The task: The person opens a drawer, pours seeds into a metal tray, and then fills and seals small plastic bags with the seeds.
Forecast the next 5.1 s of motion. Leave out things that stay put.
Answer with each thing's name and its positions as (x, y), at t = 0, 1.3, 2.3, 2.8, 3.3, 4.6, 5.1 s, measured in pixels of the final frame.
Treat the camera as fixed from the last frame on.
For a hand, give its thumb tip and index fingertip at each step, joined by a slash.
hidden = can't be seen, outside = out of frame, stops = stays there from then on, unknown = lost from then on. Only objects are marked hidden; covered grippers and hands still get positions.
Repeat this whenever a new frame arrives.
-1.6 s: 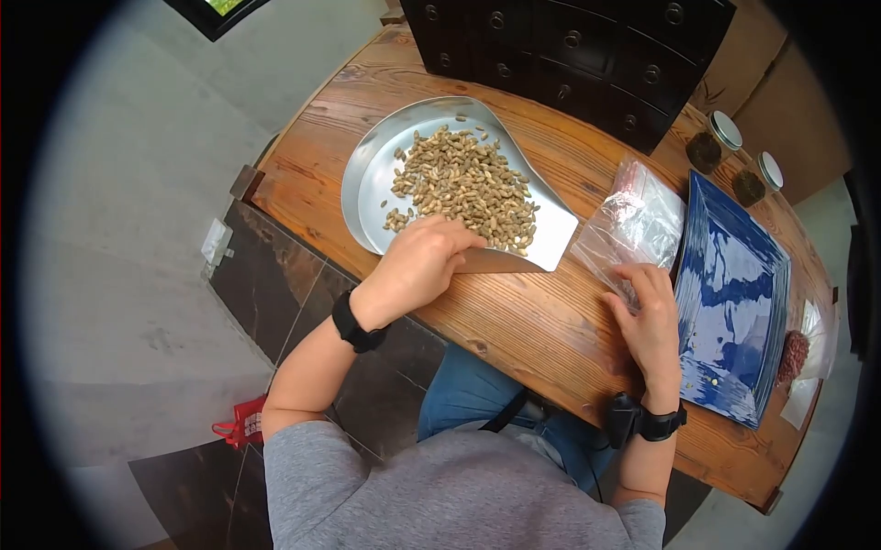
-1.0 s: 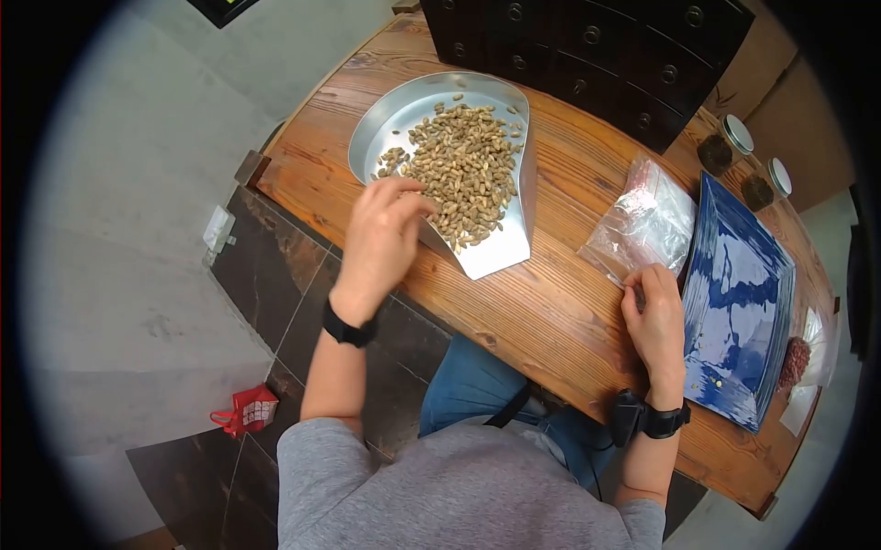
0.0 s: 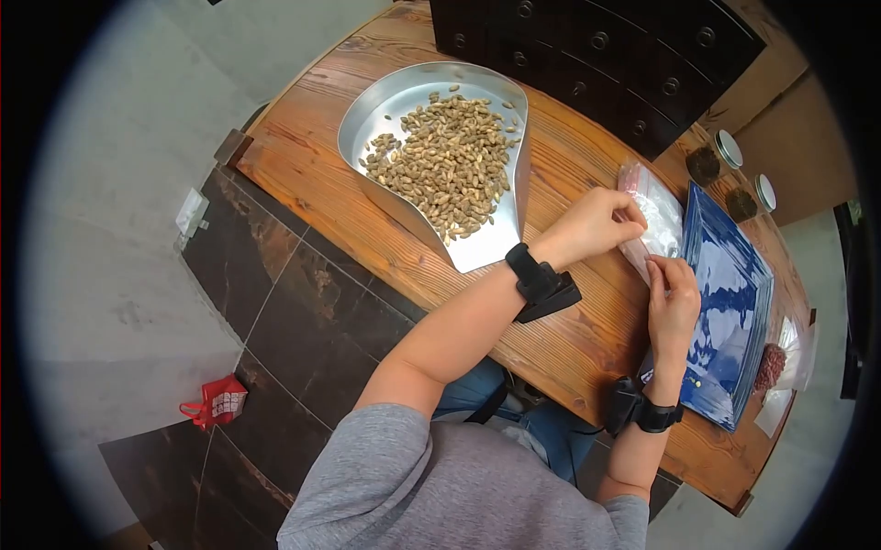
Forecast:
large clear plastic bag: (652, 217) (646, 218) (652, 245) (647, 223) (639, 240) (638, 191) (442, 57)
stack of small zip bags: hidden hidden hidden hidden (652, 268) (688, 234) (665, 222)
left hand: (641, 233)/(639, 228) (616, 250)/(612, 257) (639, 246)/(632, 217) (661, 275)/(654, 264) (628, 222)/(601, 202) (622, 173)/(628, 170) (398, 52)/(414, 45)
right hand: (656, 264)/(656, 258) (622, 263)/(626, 262) (682, 262)/(685, 257) (636, 260)/(644, 248) (637, 289)/(642, 273) (714, 255)/(709, 230) (686, 257)/(678, 235)

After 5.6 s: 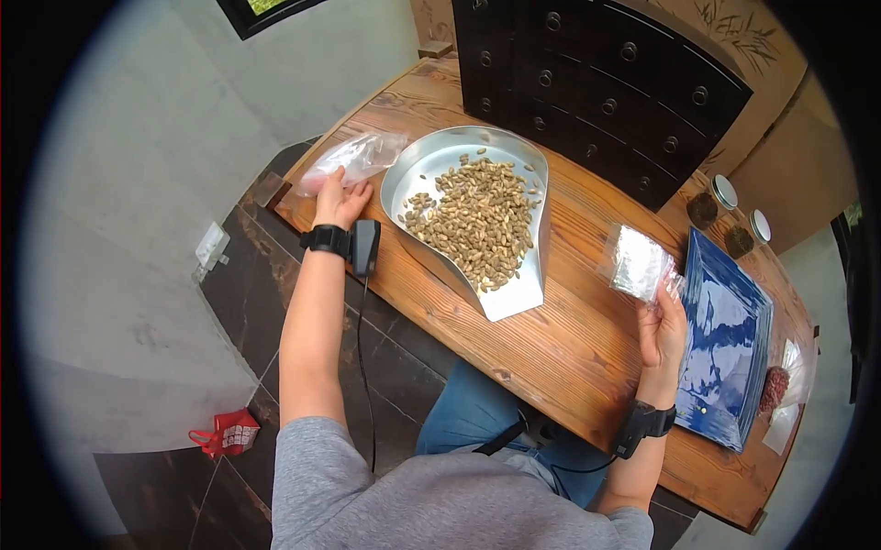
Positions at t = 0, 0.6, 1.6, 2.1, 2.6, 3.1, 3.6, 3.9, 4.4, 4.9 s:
metal scoop tray with seeds: (471, 213) (488, 213) (511, 206) stops
stack of small zip bags: (640, 264) (667, 261) (645, 280) (639, 276) stops
small clear zip bag: hidden hidden hidden (637, 319) (628, 323) (642, 321) (642, 315) (648, 300) (694, 244) (665, 266)
left hand: (341, 168)/(351, 173) (424, 225)/(391, 188) (644, 312)/(638, 280) (639, 296)/(645, 282) (633, 294)/(634, 290) (637, 314)/(638, 317) (639, 293)/(644, 296) (638, 289)/(642, 292) (680, 249)/(682, 246) (652, 273)/(652, 269)
right hand: (663, 283)/(659, 266) (683, 294)/(687, 274) (665, 312)/(673, 291) (656, 349)/(656, 332) (640, 334)/(648, 315) (647, 318)/(654, 312) (644, 309)/(644, 297) (647, 310)/(655, 296) (585, 366)/(585, 361) (620, 350)/(621, 353)

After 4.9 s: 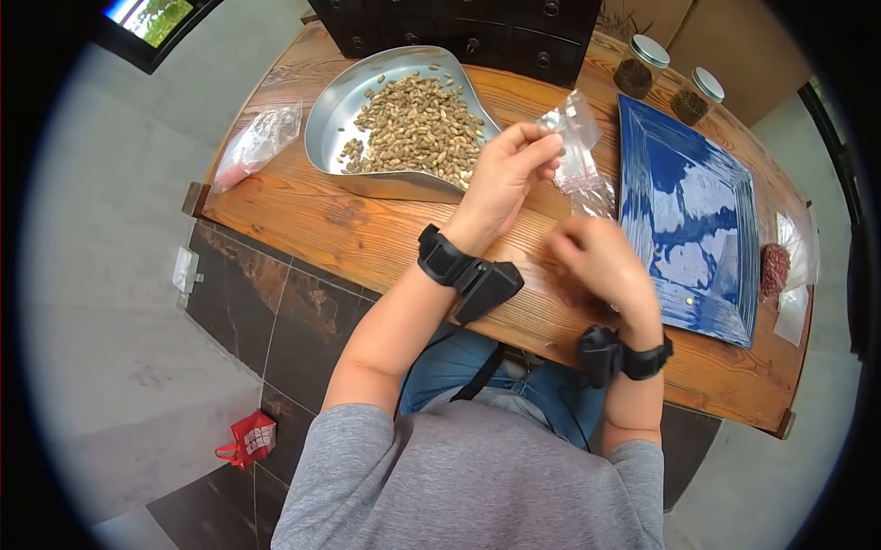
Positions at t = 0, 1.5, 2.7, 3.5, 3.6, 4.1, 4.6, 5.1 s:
small clear zip bag: (571, 126) (558, 194) (566, 196) (550, 183) (548, 182) (549, 184) (555, 192) (557, 194)
blue square plate: (687, 223) (687, 223) (687, 223) (699, 226) (697, 225) (698, 226) (706, 225) (697, 211)
left hand: (554, 139)/(557, 135) (555, 191)/(554, 196) (552, 185)/(554, 199) (543, 179)/(540, 186) (543, 179)/(540, 185) (543, 181)/(539, 187) (546, 185)/(545, 191) (554, 192)/(549, 188)
right hand: (551, 241)/(557, 244) (558, 204)/(561, 199) (581, 195)/(589, 196) (615, 202)/(612, 194) (614, 202)/(612, 193) (620, 196)/(618, 187) (633, 188)/(628, 178) (558, 188)/(568, 179)

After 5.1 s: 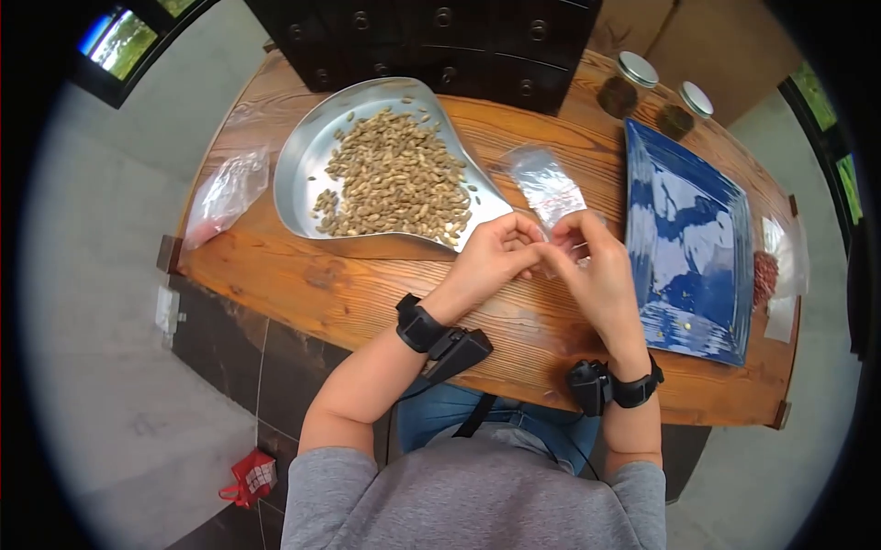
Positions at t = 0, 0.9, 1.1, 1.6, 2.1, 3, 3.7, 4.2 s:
small clear zip bag: (551, 250) (540, 225) (545, 230) (502, 290) (492, 304) (485, 287) (492, 246) (495, 240)
left hand: (547, 247)/(541, 241) (547, 250)/(531, 233) (541, 248)/(532, 233) (498, 273)/(491, 273) (489, 285)/(488, 285) (492, 274)/(487, 277) (488, 229)/(484, 225) (489, 211)/(494, 211)
right hand: (552, 246)/(562, 235) (547, 252)/(542, 232) (559, 251)/(547, 232) (542, 247)/(529, 235) (451, 229)/(448, 192) (446, 206)/(445, 193) (480, 209)/(477, 198) (504, 218)/(505, 207)

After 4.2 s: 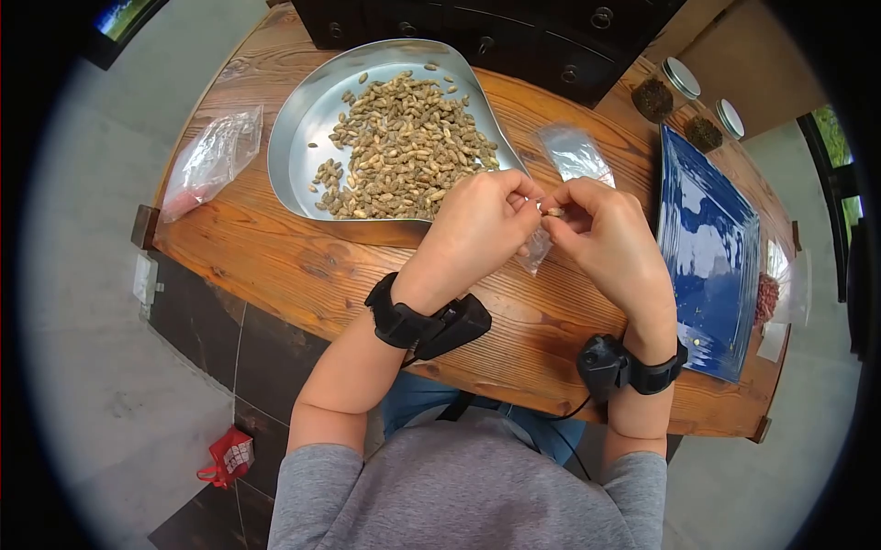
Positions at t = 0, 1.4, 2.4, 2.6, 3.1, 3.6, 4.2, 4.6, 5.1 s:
small clear zip bag: (534, 242) (544, 250) (516, 195) (485, 173) (434, 198) (510, 300) (519, 279) (550, 250) (541, 246)
left hand: (532, 208)/(535, 207) (544, 209)/(549, 211) (503, 158)/(518, 156) (462, 126)/(481, 119) (405, 152)/(429, 139) (510, 283)/(515, 276) (517, 259)/(516, 260) (546, 219)/(547, 218) (546, 206)/(548, 210)
right hand: (552, 220)/(553, 207) (578, 249)/(562, 228) (505, 347)/(482, 328) (460, 297)/(449, 280) (467, 282)/(463, 273) (476, 216)/(472, 184) (488, 192)/(485, 178) (558, 220)/(554, 199) (565, 231)/(562, 207)

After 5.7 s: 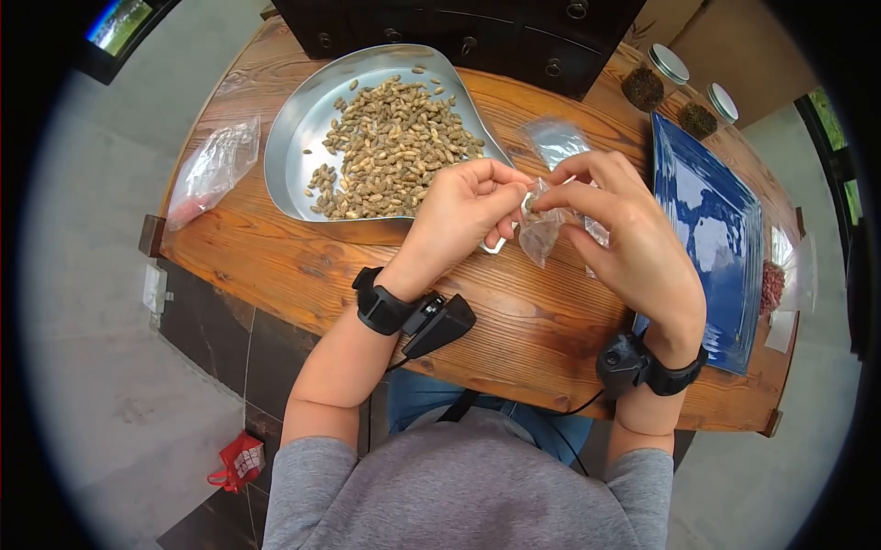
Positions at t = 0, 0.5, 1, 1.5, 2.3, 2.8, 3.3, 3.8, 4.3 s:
small clear zip bag: (540, 227) (533, 200) (459, 145) (444, 144) (482, 177) (513, 190) (507, 190) (398, 132) (439, 144)
left hand: (522, 189)/(529, 191) (543, 205)/(537, 164) (503, 154)/(495, 125) (483, 147)/(476, 114) (526, 202)/(516, 151) (548, 220)/(542, 174) (548, 213)/(539, 161) (422, 116)/(443, 88) (476, 142)/(470, 108)
right hand: (570, 213)/(562, 199) (570, 213)/(572, 200) (537, 216)/(533, 177) (457, 192)/(452, 151) (474, 166)/(468, 147) (550, 178)/(542, 153) (543, 164)/(525, 140) (472, 207)/(468, 173) (465, 185)/(459, 170)

